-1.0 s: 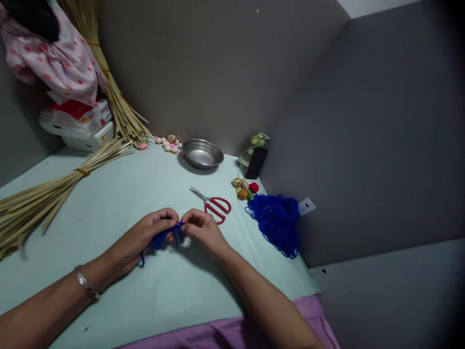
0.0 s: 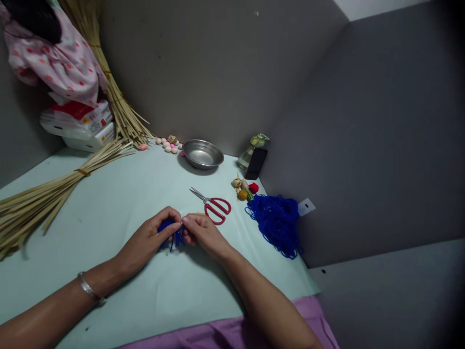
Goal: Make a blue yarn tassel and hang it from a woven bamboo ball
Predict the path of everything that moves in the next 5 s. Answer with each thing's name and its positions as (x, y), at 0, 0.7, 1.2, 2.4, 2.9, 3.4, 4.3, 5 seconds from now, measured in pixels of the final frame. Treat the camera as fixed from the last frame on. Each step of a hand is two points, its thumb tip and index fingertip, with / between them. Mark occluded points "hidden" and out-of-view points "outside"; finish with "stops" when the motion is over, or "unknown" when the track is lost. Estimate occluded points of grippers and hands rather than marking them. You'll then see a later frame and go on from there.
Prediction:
left hand: (184, 222)/(181, 227) (178, 215)/(173, 222) (181, 217)/(175, 223) (185, 221)/(179, 226) (183, 217)/(176, 225) (186, 223)/(179, 226) (179, 214)/(175, 219) (184, 218)/(179, 223)
right hand: (182, 215)/(186, 235) (185, 225)/(173, 225) (182, 218)/(179, 222) (189, 210)/(187, 231) (178, 223)/(186, 224) (177, 227)/(186, 220) (181, 223)/(189, 207) (176, 229)/(184, 212)

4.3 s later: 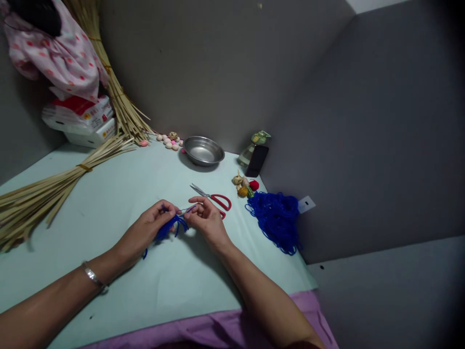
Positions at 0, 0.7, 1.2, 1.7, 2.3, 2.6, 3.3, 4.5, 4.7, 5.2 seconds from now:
left hand: (180, 209)/(176, 214) (184, 213)/(180, 218) (181, 210)/(176, 214) (187, 221)/(182, 219) (186, 218)/(181, 216) (187, 219)/(180, 220) (186, 218)/(180, 219) (185, 221)/(178, 222) (183, 217)/(178, 221) (182, 217)/(178, 220)
right hand: (181, 217)/(189, 202) (176, 223)/(185, 207) (181, 220)/(187, 204) (185, 213)/(189, 204) (182, 213)/(185, 213) (185, 210)/(187, 209) (184, 210)/(190, 229) (176, 222)/(183, 223) stops

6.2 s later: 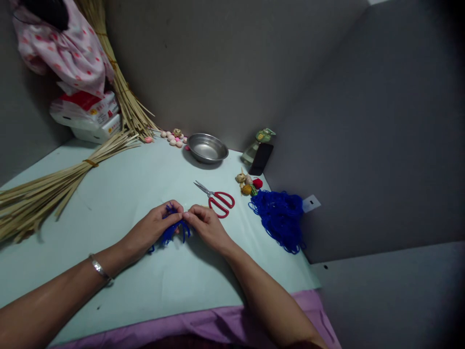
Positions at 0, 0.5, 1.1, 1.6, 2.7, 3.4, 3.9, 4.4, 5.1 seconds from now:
left hand: (188, 213)/(182, 216) (189, 211)/(182, 215) (189, 216)/(183, 217) (186, 211)/(180, 215) (190, 216)/(187, 215) (183, 200)/(182, 208) (182, 203)/(176, 211) (189, 214)/(183, 212) (188, 213)/(183, 213)
right hand: (181, 213)/(191, 226) (183, 212)/(187, 214) (183, 214)/(186, 214) (184, 216)/(186, 214) (190, 205)/(189, 208) (185, 211)/(185, 218) (180, 220)/(182, 225) (189, 206)/(191, 210) (186, 211)/(189, 216)

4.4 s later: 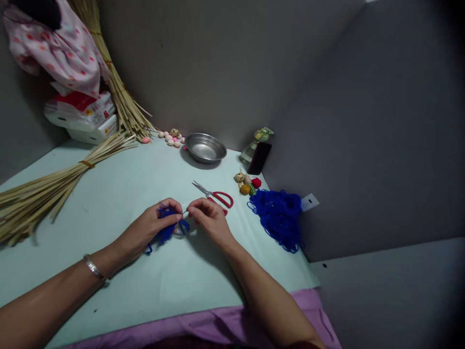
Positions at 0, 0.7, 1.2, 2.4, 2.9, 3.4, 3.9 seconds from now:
right hand: (187, 206)/(188, 211) (183, 212)/(187, 216) (179, 217)/(184, 219) (182, 212)/(184, 214) (178, 219)/(183, 222) (186, 211)/(189, 211) (185, 209)/(188, 211)

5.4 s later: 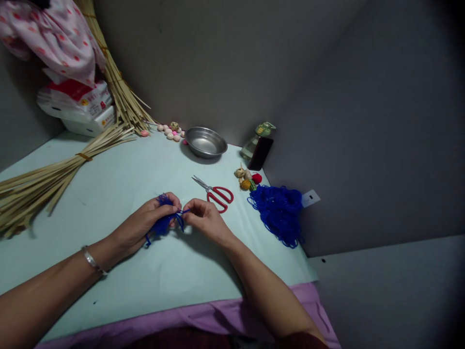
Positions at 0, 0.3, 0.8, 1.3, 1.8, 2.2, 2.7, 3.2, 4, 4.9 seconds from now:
right hand: (182, 216)/(183, 215) (180, 215)/(186, 214) (185, 202)/(190, 211) (188, 202)/(192, 206) (185, 199)/(189, 205) (179, 210)/(185, 213) (190, 212)/(184, 211) (181, 207)/(187, 217) (184, 209)/(193, 222) (183, 204)/(189, 214)

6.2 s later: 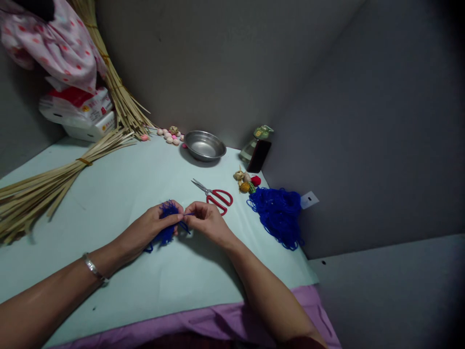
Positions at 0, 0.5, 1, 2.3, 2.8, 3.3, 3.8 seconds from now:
small blue yarn tassel bundle: (168, 227) (169, 222) (170, 226) (163, 219) (165, 222) (162, 217) (167, 223)
left hand: (188, 214)/(183, 217) (185, 208)/(179, 210) (190, 219)/(184, 215) (184, 208)/(178, 206) (187, 210)/(179, 210) (183, 207)/(176, 203) (187, 211)/(179, 214)
right hand: (182, 220)/(186, 218) (181, 219)/(186, 220) (184, 206)/(184, 212) (173, 223)/(179, 218) (181, 211)/(186, 213) (178, 214)/(184, 214) (182, 209)/(188, 216)

